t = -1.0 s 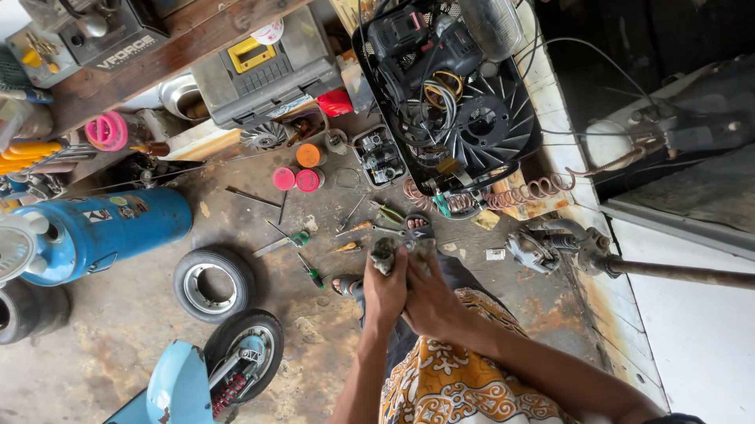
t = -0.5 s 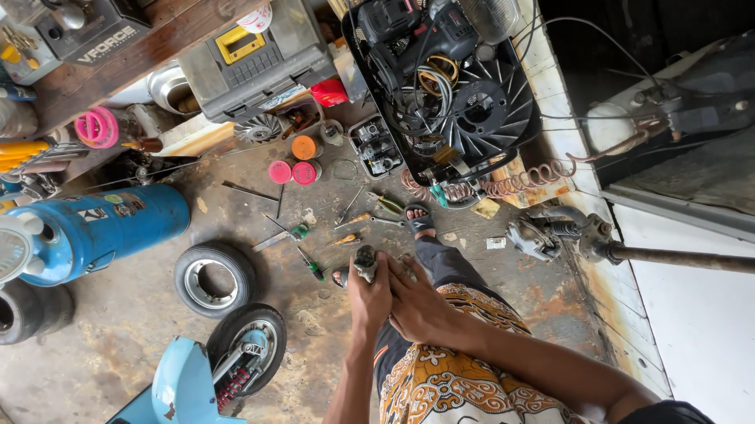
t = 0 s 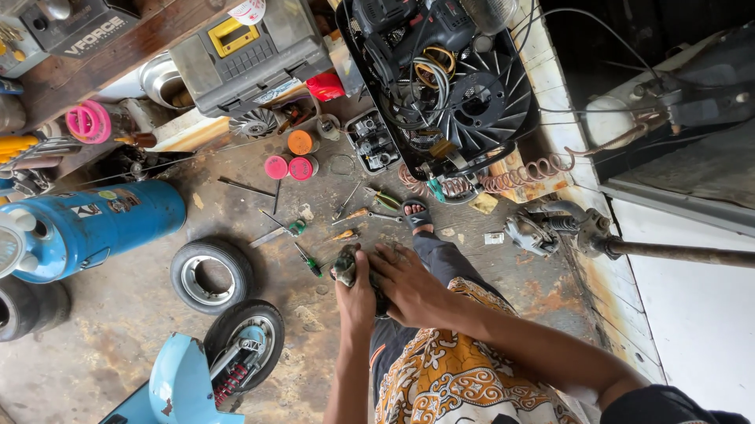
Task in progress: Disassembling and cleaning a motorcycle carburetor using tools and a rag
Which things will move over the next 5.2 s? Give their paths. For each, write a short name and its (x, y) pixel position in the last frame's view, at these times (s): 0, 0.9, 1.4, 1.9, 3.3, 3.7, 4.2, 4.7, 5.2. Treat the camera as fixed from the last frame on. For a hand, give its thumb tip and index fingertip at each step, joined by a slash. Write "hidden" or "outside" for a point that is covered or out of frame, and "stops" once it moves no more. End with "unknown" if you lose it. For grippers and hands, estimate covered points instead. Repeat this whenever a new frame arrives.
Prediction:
dirty rag wrapped around a metal part: (347, 269) (342, 284) (338, 287) (335, 290) (334, 296) (337, 302) (332, 312) (330, 312) (326, 309)
small white plastic tube: hidden hidden hidden hidden (434, 163) (447, 224) (454, 203) (477, 174) (423, 131)
left hand: (367, 254)/(363, 247) (356, 273)/(363, 270) (351, 276)/(359, 276) (347, 279)/(357, 279) (345, 286)/(352, 277) (349, 295)/(357, 284) (343, 303)/(350, 282) (341, 303)/(347, 282) (325, 298)/(347, 292)
right hand: (387, 305)/(373, 274) (420, 157)/(425, 156) (422, 160)/(419, 148) (418, 146)/(416, 136) (441, 180)/(440, 142) (445, 236)/(447, 220) (470, 202)/(455, 180) (490, 175)/(480, 158) (427, 134)/(438, 119)

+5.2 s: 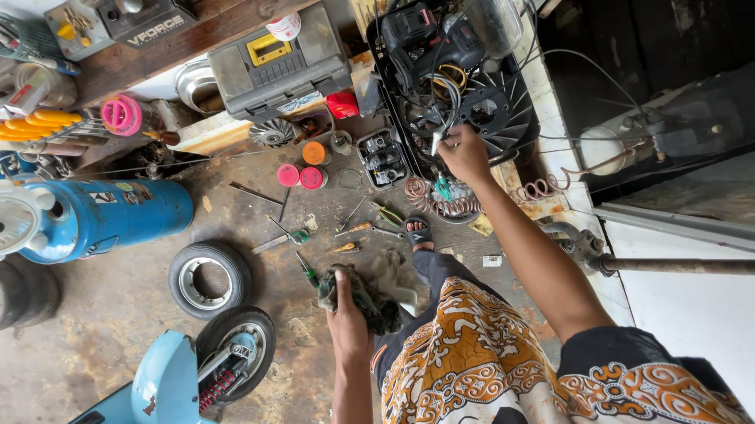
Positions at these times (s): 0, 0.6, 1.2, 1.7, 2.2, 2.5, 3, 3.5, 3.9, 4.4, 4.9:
dirty rag wrapped around a metal part: (336, 290) (350, 266) (341, 294) (331, 323) (303, 343) (253, 373) outside (247, 390) (270, 288) (269, 203) (296, 200)
left hand: (337, 278)/(357, 277) (367, 256)/(368, 260) (324, 266)/(345, 261) (311, 317)/(351, 305) (294, 349)/(331, 332) (215, 384)/(272, 364) outside (241, 376)/(259, 374) (265, 282)/(280, 284) (271, 201)/(267, 201) (302, 206)/(284, 197)
right hand: (440, 145)/(451, 133) (382, 311)/(376, 302) (365, 314)/(352, 303) (329, 345)/(326, 312) (307, 349)/(290, 330) (243, 365)/(256, 351) outside (252, 405)/(248, 379) (277, 280)/(272, 269) (267, 168)/(260, 151) (273, 168)/(261, 149)

